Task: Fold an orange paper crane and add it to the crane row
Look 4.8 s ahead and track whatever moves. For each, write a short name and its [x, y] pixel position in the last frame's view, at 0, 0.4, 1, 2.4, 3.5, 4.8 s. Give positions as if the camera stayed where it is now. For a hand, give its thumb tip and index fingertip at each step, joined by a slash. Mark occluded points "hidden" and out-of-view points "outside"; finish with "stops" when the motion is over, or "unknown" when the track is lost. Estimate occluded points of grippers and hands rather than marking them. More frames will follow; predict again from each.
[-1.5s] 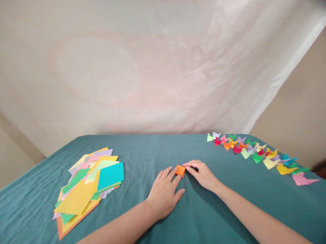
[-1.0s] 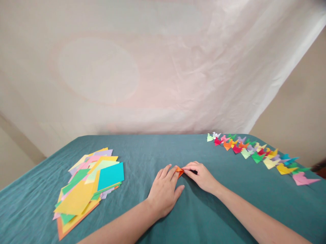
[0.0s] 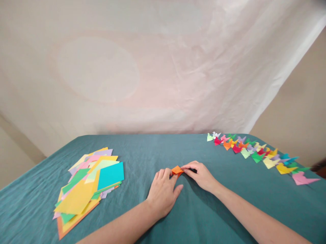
left hand: [182, 186]/[180, 177] [182, 186]/[180, 177] [182, 187]/[181, 177] [181, 187]/[179, 178] [178, 170]/[182, 170] [179, 173]/[182, 174]
right hand: [184, 170]/[180, 169] [183, 170]/[179, 169] [183, 170]/[179, 169] [176, 169]/[175, 166] [179, 169]/[177, 168] [183, 170]/[181, 171]

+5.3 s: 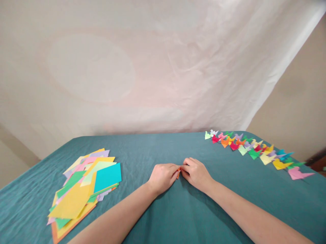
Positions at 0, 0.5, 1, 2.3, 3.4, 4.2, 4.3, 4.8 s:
left hand: [179, 172]/[182, 172] [178, 173]/[182, 173] [178, 174]/[182, 172] [173, 179]/[182, 173] [168, 182]/[181, 182] [169, 172]/[176, 172] stops
right hand: [182, 169]/[181, 172] [183, 169]/[180, 171] [188, 176]/[179, 174] [186, 179]/[179, 181] [187, 174]/[178, 171] [187, 179]/[176, 177] [187, 180]/[176, 178] [190, 183]/[176, 182]

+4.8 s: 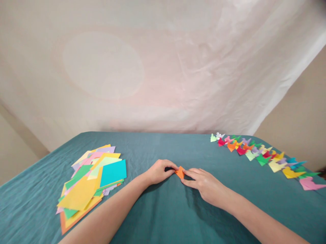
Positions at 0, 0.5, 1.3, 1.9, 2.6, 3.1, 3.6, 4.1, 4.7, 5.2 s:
left hand: [175, 171]/[181, 171] [175, 171]/[180, 171] [175, 171]/[180, 171] [175, 169]/[180, 169] [177, 169]/[180, 169] [178, 169]/[181, 169] [182, 170]/[182, 168] [183, 169]/[184, 168] [183, 167]/[183, 168] [182, 167]/[182, 168]
right hand: [195, 185]/[181, 182] [194, 181]/[181, 181] [186, 175]/[180, 173] [184, 170]/[180, 171] [183, 169]/[180, 171] [184, 169]/[181, 171] [184, 169]/[181, 170] [185, 170]/[183, 170] [188, 171]/[186, 172] [186, 175]/[182, 177]

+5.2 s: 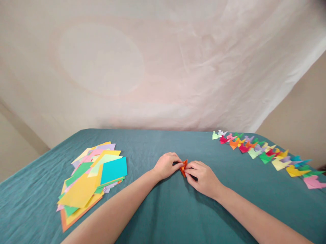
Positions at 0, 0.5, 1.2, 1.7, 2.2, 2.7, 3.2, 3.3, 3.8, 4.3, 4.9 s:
right hand: [188, 174]/[183, 175] [190, 173]/[184, 174] [186, 177]/[181, 172] [187, 177]/[180, 171] [188, 174]/[182, 173] [189, 170]/[183, 168] [184, 168]/[181, 170] [184, 168]/[181, 170] [184, 168]/[182, 171] [186, 170]/[187, 168] [188, 167]/[186, 168]

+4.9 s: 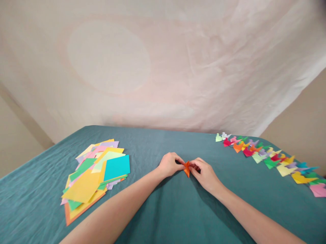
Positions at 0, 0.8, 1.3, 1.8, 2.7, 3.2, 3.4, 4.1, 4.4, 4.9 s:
left hand: [185, 167]/[185, 165] [186, 167]/[188, 167] [185, 166]/[186, 168] [185, 166]/[186, 168] [184, 167]/[184, 168] [184, 168]/[185, 168] [183, 168]/[184, 167] [184, 168]/[181, 168] [183, 169]/[182, 169] [176, 165]/[185, 167]

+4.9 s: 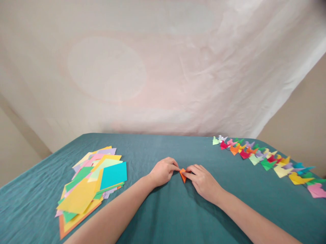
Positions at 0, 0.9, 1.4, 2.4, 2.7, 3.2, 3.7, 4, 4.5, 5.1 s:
left hand: [173, 170]/[182, 172] [174, 171]/[183, 173] [175, 173]/[183, 173] [176, 174]/[182, 173] [176, 173]/[183, 172] [180, 176]/[183, 174] [179, 184]/[186, 185] [177, 186]/[187, 187] [171, 185]/[188, 187] [173, 187]/[186, 181]
right hand: [190, 177]/[182, 176] [191, 178]/[181, 176] [193, 180]/[181, 176] [201, 188]/[182, 182] [202, 191]/[182, 181] [203, 193]/[183, 185] [204, 195]/[184, 187] [206, 186]/[186, 187] [197, 182]/[184, 174] [196, 181]/[183, 175]

